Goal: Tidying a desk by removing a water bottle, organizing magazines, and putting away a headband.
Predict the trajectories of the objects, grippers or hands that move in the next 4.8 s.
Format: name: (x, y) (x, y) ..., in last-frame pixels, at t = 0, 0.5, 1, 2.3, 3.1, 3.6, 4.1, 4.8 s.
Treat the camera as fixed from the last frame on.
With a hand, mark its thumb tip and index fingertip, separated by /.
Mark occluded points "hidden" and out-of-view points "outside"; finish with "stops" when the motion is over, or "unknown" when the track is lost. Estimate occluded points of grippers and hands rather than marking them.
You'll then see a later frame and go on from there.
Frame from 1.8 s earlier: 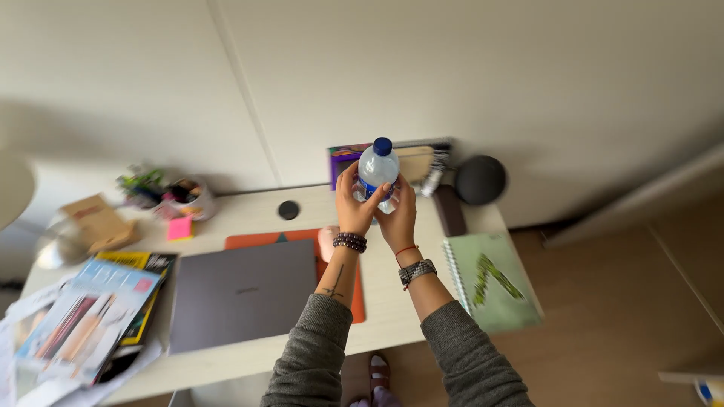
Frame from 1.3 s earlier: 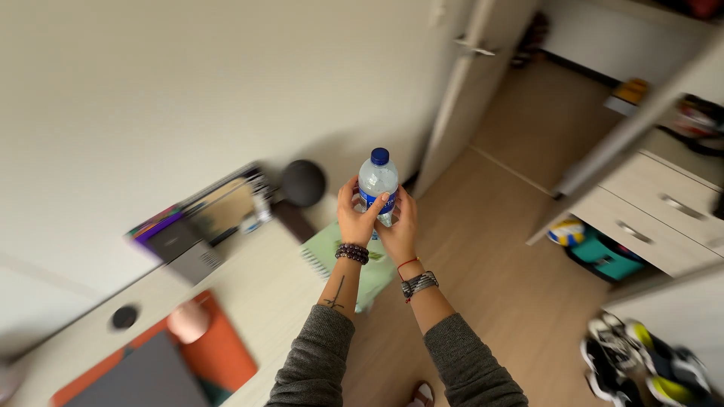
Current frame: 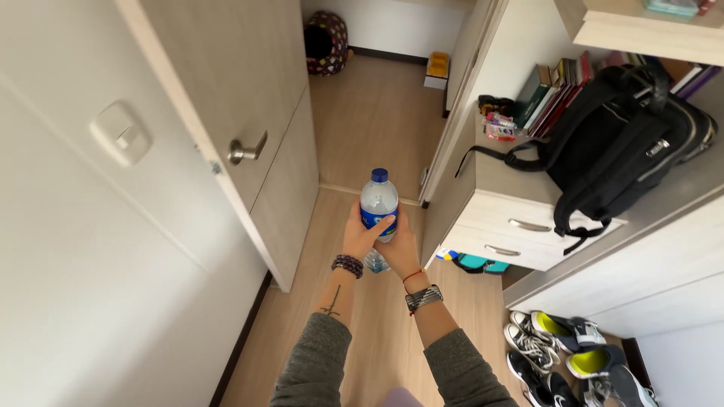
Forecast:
clear plastic water bottle with blue cap and label: (379, 219) (395, 126) (392, 67) (474, 12) (581, 21) (652, 31) outside outside
left hand: (391, 219)/(370, 194) (404, 120)/(387, 110) (399, 55)/(386, 39) outside (600, 1)/(601, 3) (674, 13)/(679, 14) outside outside
right hand: (368, 235)/(396, 198) (387, 140)/(411, 110) (383, 78)/(404, 59) (465, 21)/(484, 14) (570, 29)/(594, 23) (638, 40)/(665, 35) (713, 51)/outside outside

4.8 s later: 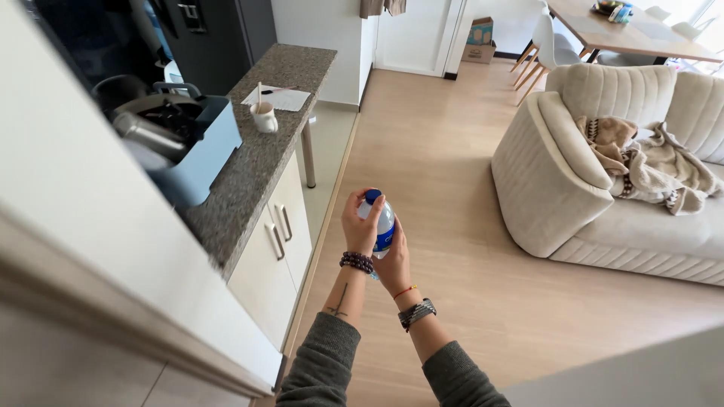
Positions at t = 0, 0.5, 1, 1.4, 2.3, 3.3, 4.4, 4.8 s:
clear plastic water bottle with blue cap and label: (381, 233) (393, 129) (395, 68) (391, 32) (331, 3) (240, 4) (94, 7) (30, 2)
left hand: (381, 196)/(374, 191) (392, 111)/(382, 105) (401, 69)/(385, 59) (395, 33)/(383, 25) (331, 4)/(318, 0) (239, 5)/(224, 5) (95, 8)/(74, 8) (34, 5)/(9, 5)
right hand: (363, 247)/(395, 215) (378, 149)/(402, 125) (386, 86)/(403, 67) (383, 51)/(399, 33) (328, 19)/(331, 1) (243, 21)/(230, 7) (101, 27)/(88, 11) (39, 22)/(26, 5)

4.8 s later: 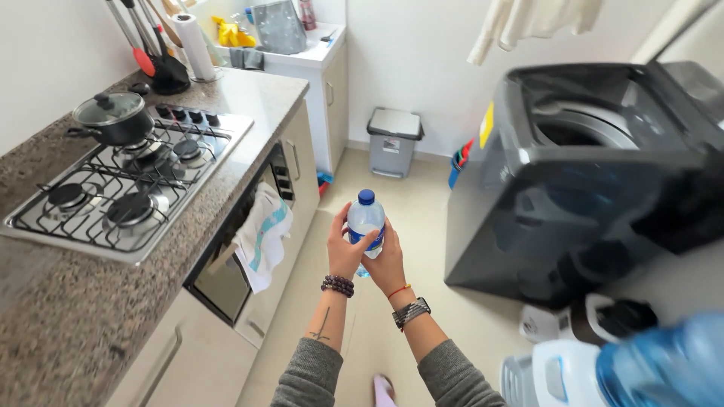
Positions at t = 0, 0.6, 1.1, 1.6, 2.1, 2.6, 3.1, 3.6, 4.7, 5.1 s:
clear plastic water bottle with blue cap and label: (365, 233) (286, 146) (275, 97) (273, 64) (240, 50) (240, 49) (251, 38) (251, 38) hidden hidden
left hand: (377, 232)/(350, 203) (296, 147)/(266, 131) (284, 100)/(261, 88) (280, 65)/(258, 58) (247, 53)/(224, 48) (246, 55)/(219, 50) (260, 66)/(234, 65) (264, 108)/(242, 115) outside outside
right hand: (354, 250)/(383, 214) (283, 166)/(297, 134) (274, 117)/(286, 89) (274, 84)/(280, 60) (244, 71)/(244, 51) (247, 74)/(245, 50) (259, 73)/(257, 52) (260, 102)/(249, 82) (314, 387)/outside outside

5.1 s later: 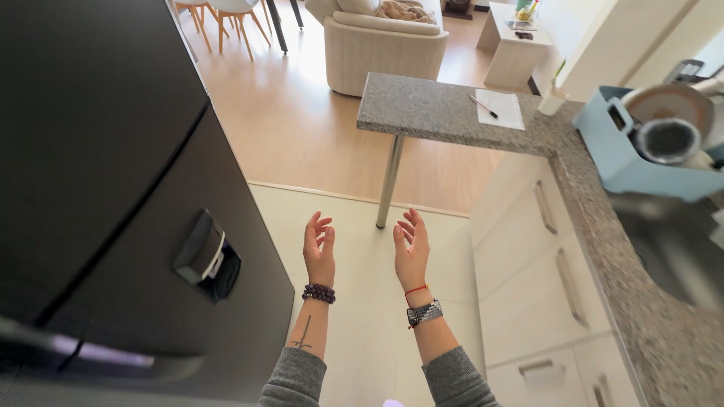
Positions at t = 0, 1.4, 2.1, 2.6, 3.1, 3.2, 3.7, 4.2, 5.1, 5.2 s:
left hand: (331, 227)/(320, 212) (284, 61)/(279, 59) (286, 23)/(282, 22) (320, 6)/(319, 3) (370, 2)/outside (379, 1)/outside (432, 1)/outside (483, 14)/(489, 14) (573, 28)/(580, 28) (587, 30)/(594, 29)
right hand: (398, 226)/(412, 207) (323, 54)/(330, 50) (319, 14)/(326, 13) (346, 4)/(356, 6) (392, 4)/(402, 5) (400, 4)/(410, 5) (447, 4)/(458, 5) (491, 18)/(502, 19) (582, 32)/(595, 34) (596, 35)/(610, 37)

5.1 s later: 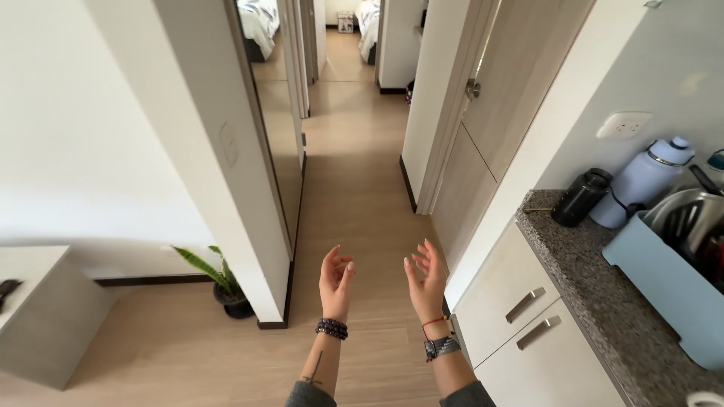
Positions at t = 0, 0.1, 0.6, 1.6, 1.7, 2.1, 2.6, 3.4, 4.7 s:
left hand: (350, 262)/(338, 245) (351, 235)/(340, 220) (383, 168)/(375, 159) (401, 96)/(400, 92) (401, 92)/(400, 88) (394, 71)/(392, 69) (382, 51)/(382, 50) (354, 27)/(351, 25) (263, 19)/(255, 19)
right hand: (407, 258)/(424, 239) (406, 232)/(424, 216) (428, 165)/(443, 155) (431, 95)/(444, 92) (429, 90)/(442, 87) (418, 64)/(428, 61) (404, 47)/(413, 45) (372, 21)/(378, 17) (270, 8)/(268, 4)

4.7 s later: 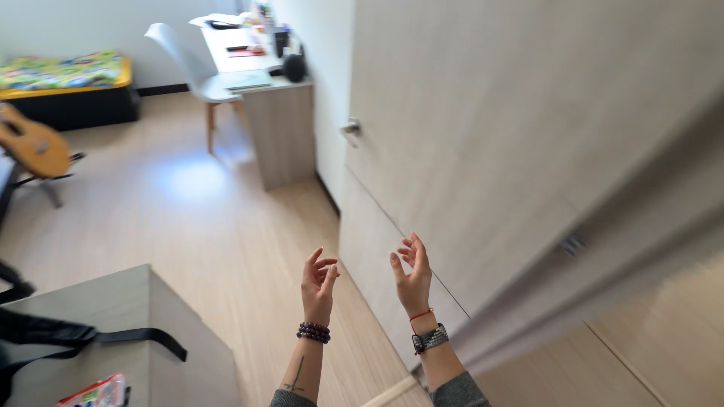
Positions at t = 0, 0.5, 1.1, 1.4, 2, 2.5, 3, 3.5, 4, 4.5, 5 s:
left hand: (333, 266)/(322, 248) (265, 187)/(255, 178) (232, 125)/(223, 120) (213, 103)/(205, 98) (185, 68)/(180, 64) (161, 43)/(157, 40) (141, 26)/(139, 24) (144, 15)/(144, 14) (151, 1)/outside outside outside
right hand: (392, 253)/(411, 233) (312, 170)/(326, 155) (270, 109)/(280, 98) (247, 85)/(256, 75) (216, 57)/(227, 51) (191, 35)/(200, 29) (170, 22)/(181, 19) (166, 12)/(178, 9) outside (186, 0)/outside (209, 5)/(218, 4)

